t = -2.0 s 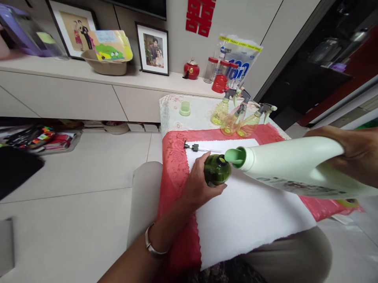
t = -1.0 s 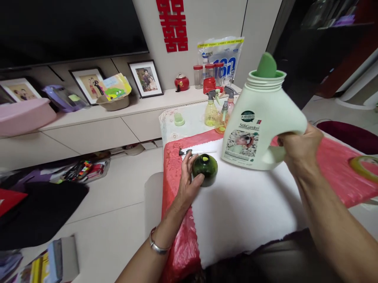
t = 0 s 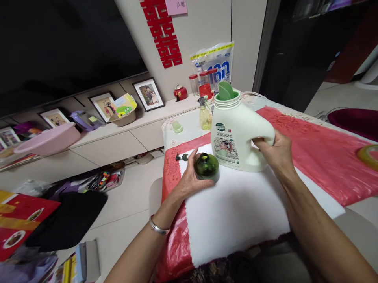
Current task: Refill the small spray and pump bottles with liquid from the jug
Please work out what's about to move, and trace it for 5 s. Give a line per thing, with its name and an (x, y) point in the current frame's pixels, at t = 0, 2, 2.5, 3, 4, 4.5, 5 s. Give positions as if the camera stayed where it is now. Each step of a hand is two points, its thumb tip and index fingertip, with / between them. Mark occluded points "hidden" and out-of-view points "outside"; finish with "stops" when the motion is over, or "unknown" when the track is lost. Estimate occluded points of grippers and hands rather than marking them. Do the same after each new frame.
round dark green bottle: (207, 167) (194, 166) (194, 166) (194, 166) (194, 166) (199, 166) (203, 169)
dark pump head with tube: (184, 157) (157, 142) (171, 134) (193, 133) (200, 145) (201, 151) (203, 153)
left hand: (214, 182)/(197, 149) (156, 144)/(166, 139) (170, 140)/(179, 147) (195, 153)/(194, 162) (196, 159)/(217, 159) (205, 182)/(199, 148) (214, 180)/(197, 157)

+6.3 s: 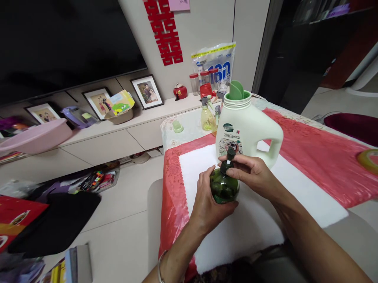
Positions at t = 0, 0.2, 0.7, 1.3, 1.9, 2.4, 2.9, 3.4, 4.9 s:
left hand: (234, 201)/(217, 166) (235, 201)/(215, 166) (236, 202)/(214, 163) (235, 204)/(220, 163) (236, 205)/(218, 163) (236, 204)/(217, 164) (238, 206)/(213, 164) (239, 208)/(210, 164) (242, 213)/(212, 163)
right hand: (225, 170)/(218, 160) (226, 168)/(218, 159) (225, 168)/(218, 160) (225, 170)/(221, 157) (227, 166)/(225, 164) (227, 168)/(223, 161) (226, 170)/(222, 147) (226, 173)/(226, 142) (233, 168)/(221, 145)

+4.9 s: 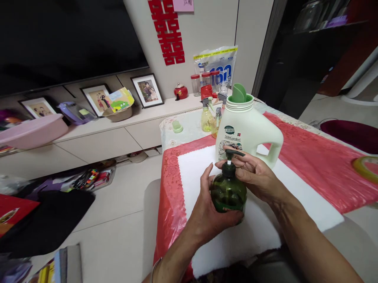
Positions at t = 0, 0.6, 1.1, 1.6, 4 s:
round dark green bottle: (228, 194) (229, 196) (229, 194) (237, 186) (271, 112)
dark pump head with tube: (229, 163) (231, 164) (230, 165) (255, 154) (277, 98)
left hand: (241, 217)/(211, 165) (243, 218)/(212, 166) (242, 217)/(212, 165) (239, 216)/(230, 173) (206, 160)/(201, 157)
right hand: (233, 170)/(222, 147) (232, 174)/(225, 148) (232, 174)/(221, 152) (253, 164)/(246, 146) (291, 117)/(287, 119)

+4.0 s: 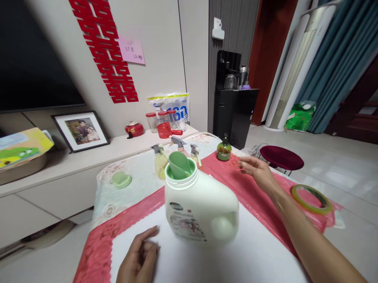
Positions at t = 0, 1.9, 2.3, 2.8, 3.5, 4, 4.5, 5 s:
large pale green detergent jug: (198, 206) (210, 207) (206, 205) (205, 205) (189, 229) stops
yellow spray bottle with grey head: hidden (174, 175) (169, 180) (128, 224) outside hidden hidden hidden
left hand: (158, 240)/(153, 229) (176, 163)/(169, 159) (164, 167)/(165, 165) (113, 196)/(119, 192) outside/(92, 278) outside/(120, 278) outside/(135, 276) outside/(129, 278)
right hand: (240, 160)/(237, 160) (225, 209)/(230, 205) (223, 209)/(234, 213) (218, 214)/(224, 207) outside/(161, 237) outside unknown

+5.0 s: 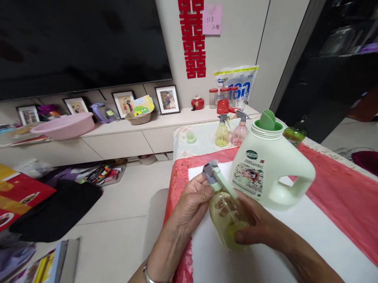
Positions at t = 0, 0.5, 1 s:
left hand: (219, 190)/(220, 176) (212, 190)/(217, 184) (211, 187)/(220, 175)

